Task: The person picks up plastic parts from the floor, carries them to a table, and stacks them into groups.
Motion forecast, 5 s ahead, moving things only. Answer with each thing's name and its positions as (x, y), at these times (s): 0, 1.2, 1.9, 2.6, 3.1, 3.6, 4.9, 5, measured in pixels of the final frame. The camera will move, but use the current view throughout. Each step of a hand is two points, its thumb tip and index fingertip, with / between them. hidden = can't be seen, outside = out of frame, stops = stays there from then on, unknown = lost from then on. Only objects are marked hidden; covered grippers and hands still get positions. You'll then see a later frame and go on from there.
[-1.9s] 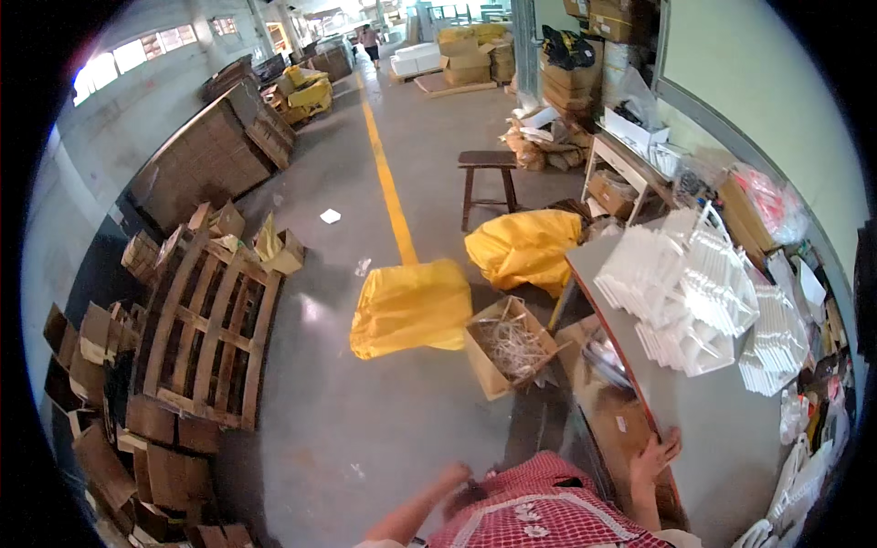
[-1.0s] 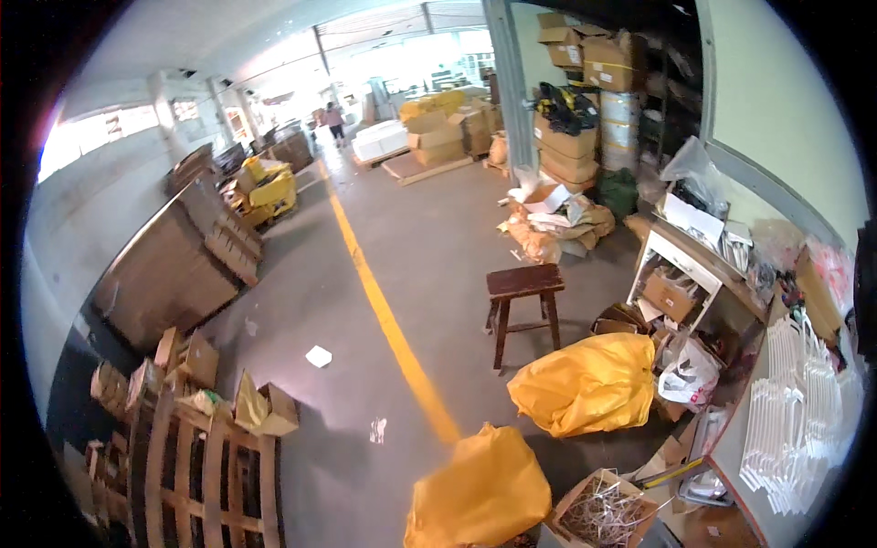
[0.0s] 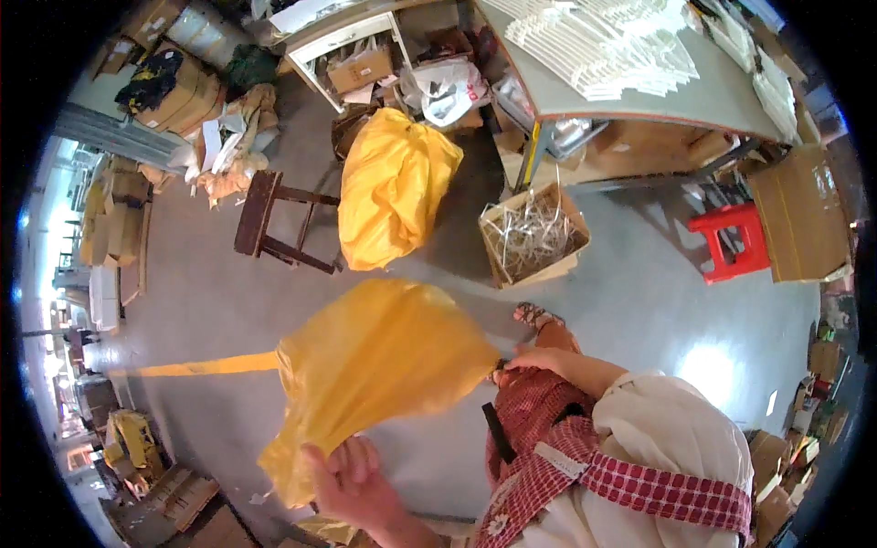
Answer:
yellow woven sack: (377, 370) (449, 353) (462, 367) (443, 375) (420, 372) (360, 382) (216, 385) (213, 386)
left hand: (299, 454)/(334, 475) (440, 389)/(431, 386) (443, 382)/(435, 398) (400, 438)/(400, 437) (306, 517)/(309, 496) outside unknown
right hand: (505, 358)/(503, 359) (453, 356)/(453, 354) (511, 303)/(518, 299) (485, 339)/(486, 340) (491, 341)/(485, 341) (511, 293)/(478, 296) (101, 446)/(77, 398) (100, 419)/(80, 383)

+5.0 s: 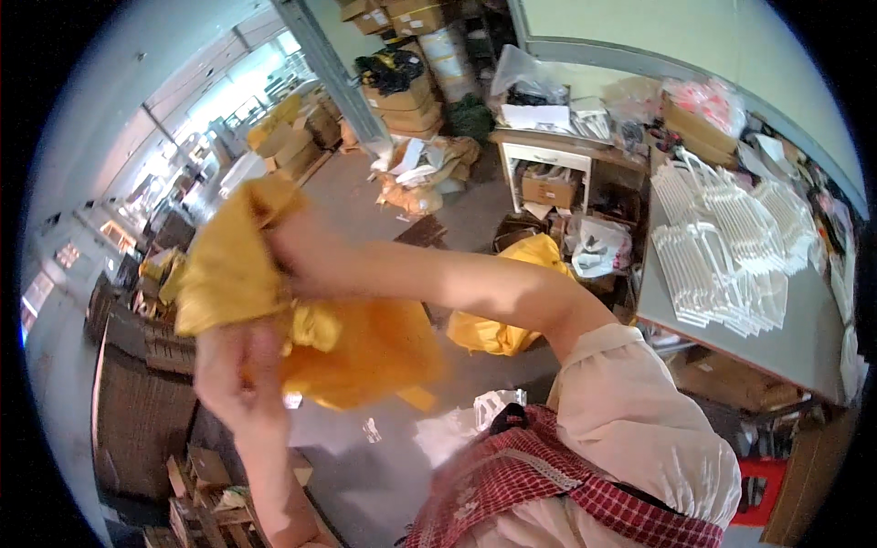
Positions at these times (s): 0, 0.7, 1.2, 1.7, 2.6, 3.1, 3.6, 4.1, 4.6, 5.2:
yellow woven sack: (308, 322) (513, 173) (559, 285) stops
bundle of white plastic parts: hidden (444, 448) (444, 448) (444, 448) (444, 448) (444, 448) (455, 447) (422, 454) (508, 481) (571, 524)
left hand: (262, 329)/(261, 304) (362, 489)/(334, 492) (425, 463)/(418, 459) (434, 451)/(431, 442) (427, 493)/(424, 476) (478, 500)/(479, 501) (482, 466)/(488, 463) (433, 491)/(436, 482) (521, 511)/(530, 496) (503, 427)/(510, 411)
right hand: (270, 284)/(269, 255) (586, 123)/(589, 119) (526, 210)/(534, 210) outside/(644, 503) (281, 494)/(316, 499) (504, 461)/(506, 456) (619, 478)/(625, 472) (545, 526)/(548, 524) (561, 508)/(571, 481) outside

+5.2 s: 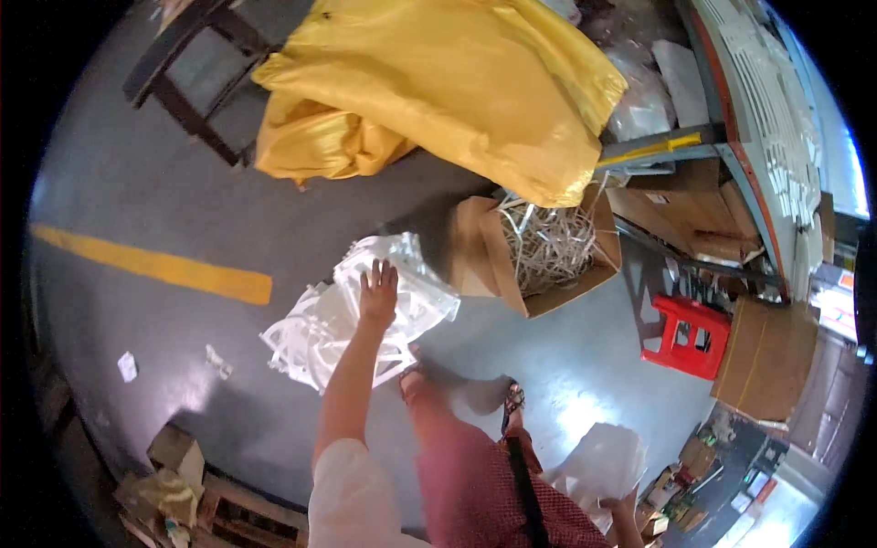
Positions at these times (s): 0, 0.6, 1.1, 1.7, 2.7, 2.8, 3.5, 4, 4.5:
bundle of white plastic parts: (599, 473) (640, 475) (751, 421) hidden hidden hidden (847, 251) (838, 248) (849, 250)
bundle of white plastic parts: (397, 284) (415, 291) (682, 342) (819, 251) (794, 225) (785, 227) (815, 241) (814, 233) (814, 233)
left hand: (390, 300)/(393, 272) (375, 349)/(387, 329) (631, 404)/(605, 367) (817, 226)/(806, 216) (786, 211)/(776, 200) (774, 214)/(766, 202) (802, 230)/(808, 216) (792, 242)/(796, 221) (801, 242)/(795, 227)
right hand: (604, 500)/(626, 472) (606, 500)/(629, 480) (685, 423)/(686, 413) (814, 318)/(811, 310) (840, 244)/(846, 238) (834, 244)/(839, 236) (810, 215)/(813, 202) (791, 231)/(784, 225) (816, 243)/(816, 234)

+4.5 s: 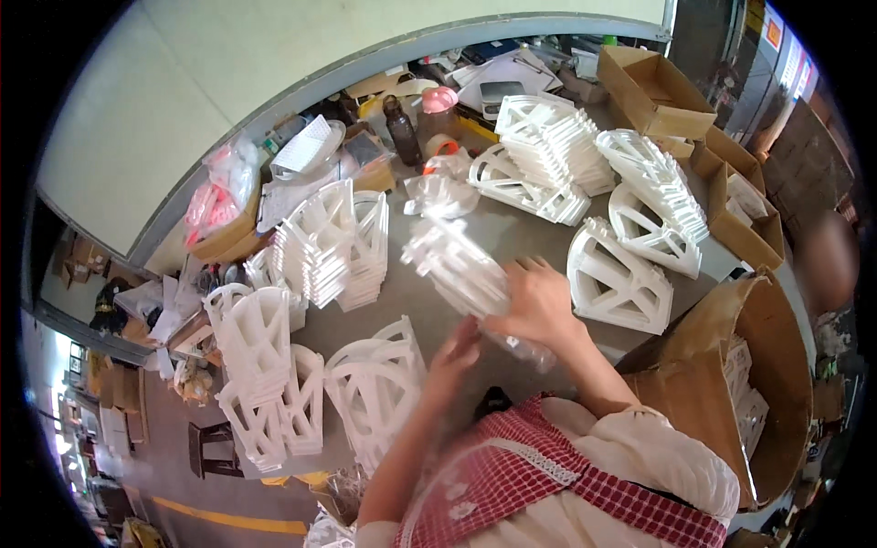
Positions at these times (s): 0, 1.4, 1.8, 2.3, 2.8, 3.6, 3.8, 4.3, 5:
bundle of white plastic parts: (473, 281) (476, 311) (472, 310) (474, 310) (484, 313) (480, 322) (484, 324) (491, 330) (477, 337)
bundle of white plastic parts: (374, 390) (374, 390) (374, 390) (374, 390) (374, 390) (374, 390) (374, 390) (374, 390) (378, 410)
left hand: (478, 351)/(474, 328) (442, 359)/(438, 365) (400, 377)/(412, 380) (442, 354)/(435, 346) (451, 359)/(451, 355) (467, 358)/(460, 356) (472, 368)/(467, 366) (298, 440)/(289, 434) (348, 423)/(345, 423)
right hand: (492, 322)/(509, 283) (450, 339)/(435, 324) (449, 344)/(438, 324) (461, 333)/(451, 305) (466, 355)/(455, 313) (504, 334)/(517, 288) (516, 326)/(537, 287) (520, 331)/(540, 294) (404, 404)/(391, 397)

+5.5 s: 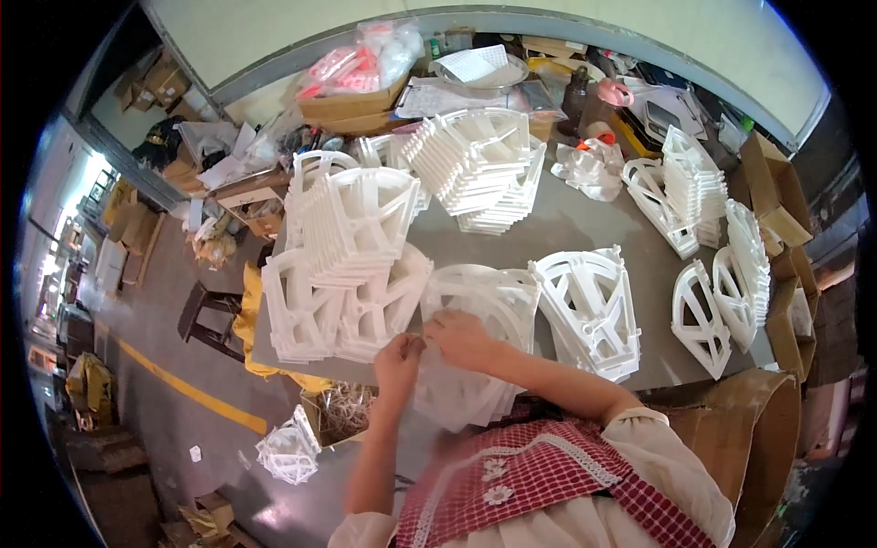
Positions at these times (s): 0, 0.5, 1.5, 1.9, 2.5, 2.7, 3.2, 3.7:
thin white tie string: hidden hidden (421, 339) (421, 337) (420, 340) (420, 338) (416, 341) (419, 403)
left hand: (419, 343)/(417, 343) (420, 346)/(418, 346) (438, 355)/(432, 346) (436, 353)/(433, 347) (435, 350)/(432, 343) (436, 352)/(432, 345) (436, 351)/(432, 346) (359, 385)/(362, 372)
right hand: (437, 341)/(435, 329) (431, 345)/(442, 341) (454, 409)/(461, 409) (458, 345)/(449, 335) (451, 351)/(453, 341) (452, 350)/(454, 342) (458, 345)/(448, 335) (459, 346)/(448, 338)

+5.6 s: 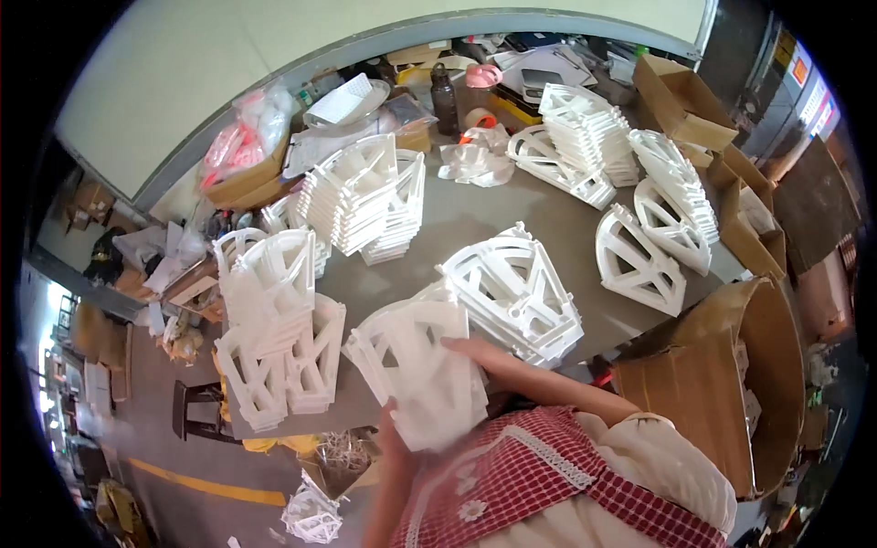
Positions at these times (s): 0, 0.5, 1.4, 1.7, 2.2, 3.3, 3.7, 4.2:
bundle of white plastic parts: (418, 370) (445, 384) (444, 368) (436, 358) (407, 385) (367, 384) (329, 430) (381, 371)
white fan-shaped plastic part: hidden hidden hidden hidden hidden (442, 338) (418, 354) (487, 316)
left hand: (385, 405)/(409, 394) (417, 425)/(448, 409) (468, 421)/(462, 429) (435, 406)/(427, 391) (394, 413)/(357, 390) (361, 428)/(338, 405) (315, 467)/(315, 443) (351, 416)/(351, 395)
right hand: (444, 346)/(434, 346) (472, 340)/(449, 356) (494, 344)/(467, 351) (481, 347)/(456, 351) (499, 339)/(487, 338) (468, 399)/(451, 364) (469, 370)/(446, 339) (503, 350)/(494, 331)

